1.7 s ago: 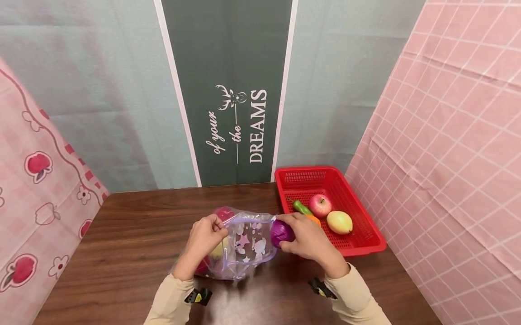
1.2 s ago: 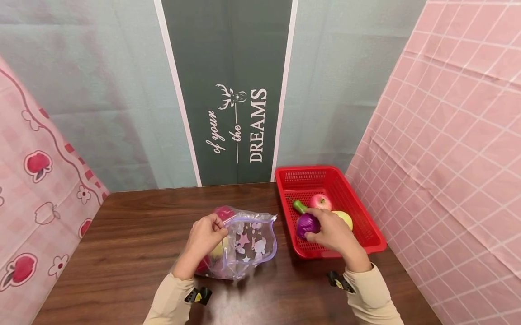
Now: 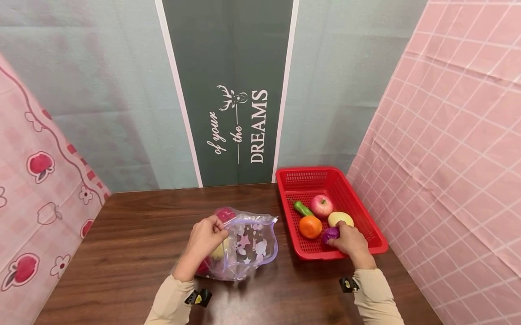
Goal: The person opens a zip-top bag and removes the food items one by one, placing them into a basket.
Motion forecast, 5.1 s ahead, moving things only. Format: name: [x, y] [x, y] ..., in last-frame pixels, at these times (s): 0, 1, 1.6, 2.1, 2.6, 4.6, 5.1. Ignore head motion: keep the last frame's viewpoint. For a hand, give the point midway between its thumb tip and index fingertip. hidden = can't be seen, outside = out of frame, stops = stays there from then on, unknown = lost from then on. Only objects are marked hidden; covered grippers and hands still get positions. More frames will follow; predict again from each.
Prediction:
right hand: [340, 238] [339, 235] [307, 243] [279, 250] [255, 249] unknown

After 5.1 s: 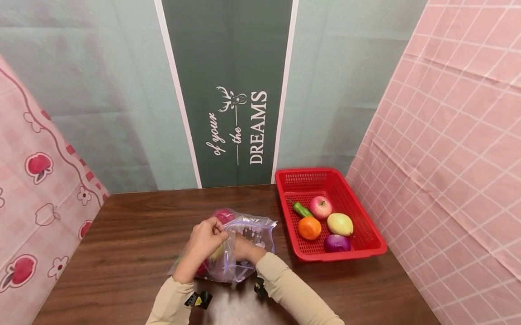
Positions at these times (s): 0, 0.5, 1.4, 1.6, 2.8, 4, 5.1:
pale yellow pear: hidden hidden [239, 244] [243, 244] [277, 231] [312, 235] [312, 241]

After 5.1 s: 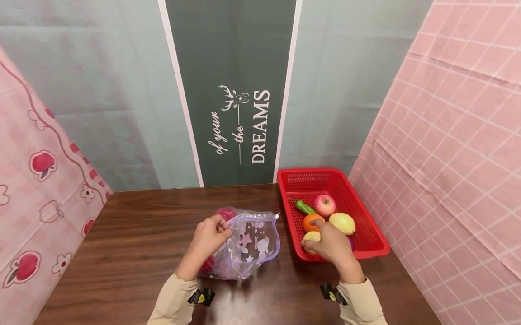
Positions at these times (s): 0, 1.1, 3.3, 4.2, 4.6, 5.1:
clear zip-top bag with purple print: [239, 243] [238, 243] [234, 240] [230, 237] stops
red bell pepper: [227, 215] [227, 215] [218, 220] [228, 227] [241, 232] [245, 234]
left hand: [230, 234] [230, 233] [225, 251] [220, 245] stops
right hand: [315, 237] [259, 245] [226, 224] [235, 235] [245, 235] [250, 237]

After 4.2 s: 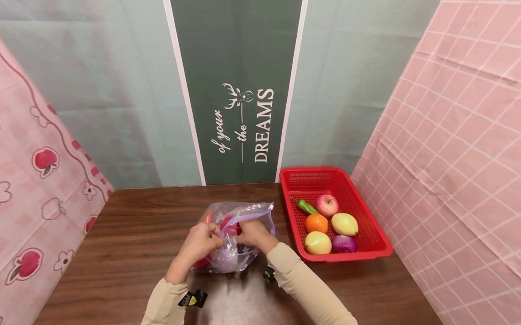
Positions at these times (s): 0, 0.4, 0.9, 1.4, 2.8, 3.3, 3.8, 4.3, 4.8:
red bell pepper: [231, 227] [244, 231] [248, 234] [259, 229] [305, 197] [303, 203] [305, 208] stops
right hand: [238, 234] [248, 235] [254, 237] [266, 229] [315, 196] [311, 204] [310, 209] [305, 207] [285, 219]

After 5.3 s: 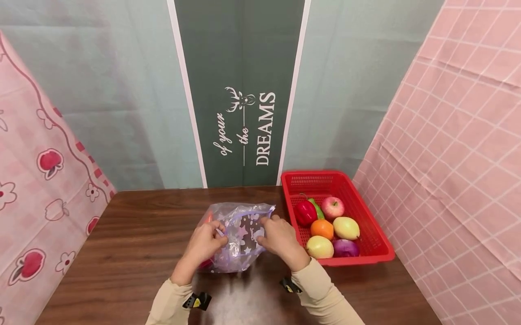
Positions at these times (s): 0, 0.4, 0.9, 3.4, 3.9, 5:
small dark red fruit: [206, 263] [206, 263] [206, 263] hidden [242, 237] [286, 219]
right hand: [264, 232] [250, 238] [242, 245] [228, 246] [242, 241] [290, 223]

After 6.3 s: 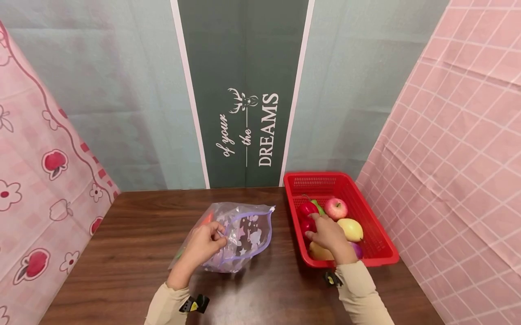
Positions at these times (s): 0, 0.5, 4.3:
clear zip-top bag with purple print: [232, 237] [233, 237] [216, 229]
right hand: [313, 229] [290, 235] [225, 246]

